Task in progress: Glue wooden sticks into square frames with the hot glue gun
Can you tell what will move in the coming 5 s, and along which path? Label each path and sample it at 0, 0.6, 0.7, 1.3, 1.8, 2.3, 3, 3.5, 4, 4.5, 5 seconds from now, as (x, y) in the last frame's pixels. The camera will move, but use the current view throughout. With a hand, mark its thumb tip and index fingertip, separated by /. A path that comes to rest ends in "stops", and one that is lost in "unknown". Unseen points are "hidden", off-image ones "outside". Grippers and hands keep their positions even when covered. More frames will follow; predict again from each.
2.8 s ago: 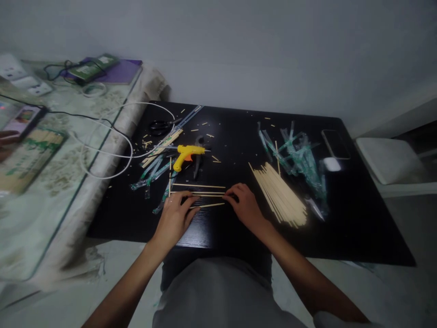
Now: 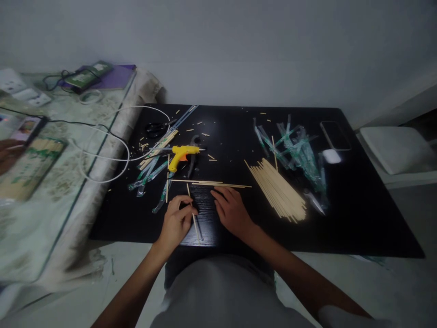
thin wooden stick: (195, 212) (195, 216) (199, 217) (207, 212) (205, 210) (205, 210) (204, 210) (204, 210) (207, 213) stops
thin wooden stick: (218, 186) (220, 186) (225, 185) (233, 182) (232, 180) (231, 180) (231, 180) (231, 180) (234, 180) (235, 184) (234, 186)
left hand: (189, 208)/(196, 214) (194, 215)/(201, 210) (197, 217)/(204, 211) (207, 213)/(214, 198) (199, 197)/(203, 188) (204, 211)/(207, 191) (205, 211)/(211, 191) (203, 219)/(208, 197) (203, 223)/(211, 199) stops
right hand: (217, 201)/(208, 192) (222, 202)/(217, 187) (225, 203)/(221, 187) (229, 198)/(226, 183) (235, 194)/(231, 182) (234, 194)/(230, 180) (234, 194)/(231, 178) (212, 185)/(206, 182) (215, 184)/(206, 183) (214, 185)/(206, 185) (213, 185)/(206, 187)

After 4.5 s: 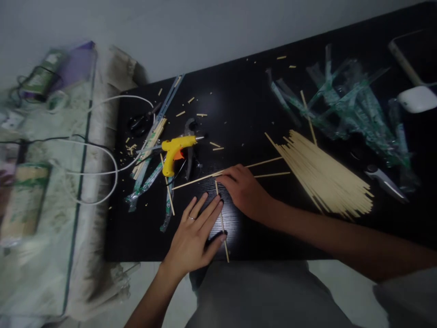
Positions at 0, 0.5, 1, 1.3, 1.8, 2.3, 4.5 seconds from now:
yellow hot glue gun: (175, 148) (175, 148) (175, 148) (175, 148) (175, 148) (175, 148) (166, 154)
left hand: (220, 234)/(223, 203) (219, 235)/(223, 204) (218, 230)/(224, 206) (210, 222)/(207, 199) (178, 201)/(181, 196) (181, 153)/(172, 166) (177, 165)/(174, 168)

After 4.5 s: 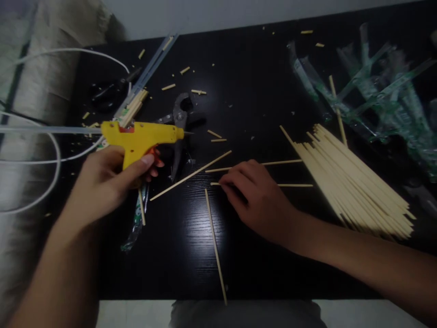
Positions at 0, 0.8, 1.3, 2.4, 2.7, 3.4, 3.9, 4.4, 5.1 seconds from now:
thin wooden stick: (262, 185) (261, 184) (261, 184) (258, 179) (257, 175) stops
left hand: (155, 157)/(151, 162) (147, 169)/(145, 163) (217, 250)/(221, 219) (226, 272)/(217, 214) (226, 264)/(218, 208) stops
right hand: (226, 182)/(219, 188) (224, 184)/(220, 189) (223, 183)/(217, 188) (224, 183)/(213, 188) (223, 179)/(213, 184) stops

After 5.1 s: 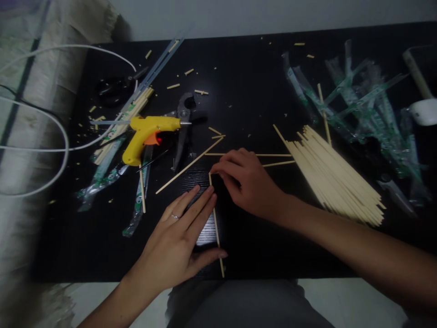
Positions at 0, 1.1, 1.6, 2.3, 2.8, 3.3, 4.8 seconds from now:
left hand: (223, 249)/(216, 197) (223, 249)/(218, 197) (223, 248)/(218, 196) (223, 249)/(218, 196) (223, 249)/(218, 196) (222, 250)/(218, 199) (218, 245)/(221, 205)
right hand: (224, 172)/(212, 175) (225, 173)/(212, 176) (223, 172)/(211, 175) (224, 172)/(212, 175) (223, 172)/(211, 175) (224, 172)/(212, 173) (248, 245)/(246, 250)

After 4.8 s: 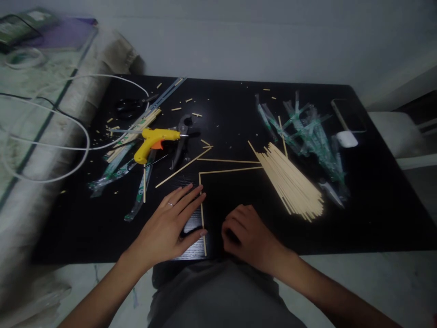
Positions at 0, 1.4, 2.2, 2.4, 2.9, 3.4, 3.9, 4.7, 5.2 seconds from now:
thin wooden stick: (203, 214) (203, 214) (203, 214) (203, 214) (198, 212) (190, 210) (197, 213) (194, 207) (194, 207)
left hand: (203, 229)/(207, 196) (202, 227)/(205, 193) (153, 164)/(153, 165) (189, 180)/(185, 184) (198, 184)/(191, 193) (193, 182)/(186, 192) (197, 184)/(190, 194) (195, 179)/(186, 190) (188, 213)/(191, 210)
right hand: (226, 229)/(225, 234) (259, 203)/(248, 195) (246, 214)/(232, 203) (245, 214)/(232, 202) (244, 213)/(232, 202) (244, 213)/(233, 203) (234, 176)/(230, 174) (222, 163)/(222, 167) (220, 158)/(223, 159)

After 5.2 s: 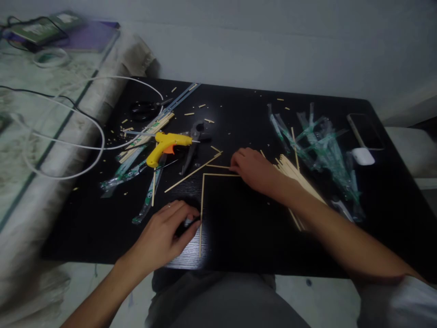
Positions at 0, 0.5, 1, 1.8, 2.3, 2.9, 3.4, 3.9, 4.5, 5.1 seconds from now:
yellow hot glue gun: (167, 143) (167, 143) (167, 143) (167, 143) (167, 143) (167, 143) (169, 140) (151, 120) (173, 150) (173, 153)
thin wooden stick: (236, 169) (225, 168) (219, 170) (248, 179) (269, 218) (271, 216) (279, 211) (319, 218) (271, 220) (270, 222)
left hand: (196, 221)/(199, 219) (204, 266)/(213, 212) (202, 258)/(208, 210) (187, 256)/(198, 229) unknown
right hand: (229, 166)/(232, 168) (216, 171)/(212, 172) (212, 173)/(206, 175) (247, 178)/(237, 181) (274, 196)/(270, 191) (272, 200)/(271, 198) (282, 191)/(281, 191) (311, 214)/(311, 215) (268, 222)/(261, 221) (267, 217)/(257, 214)

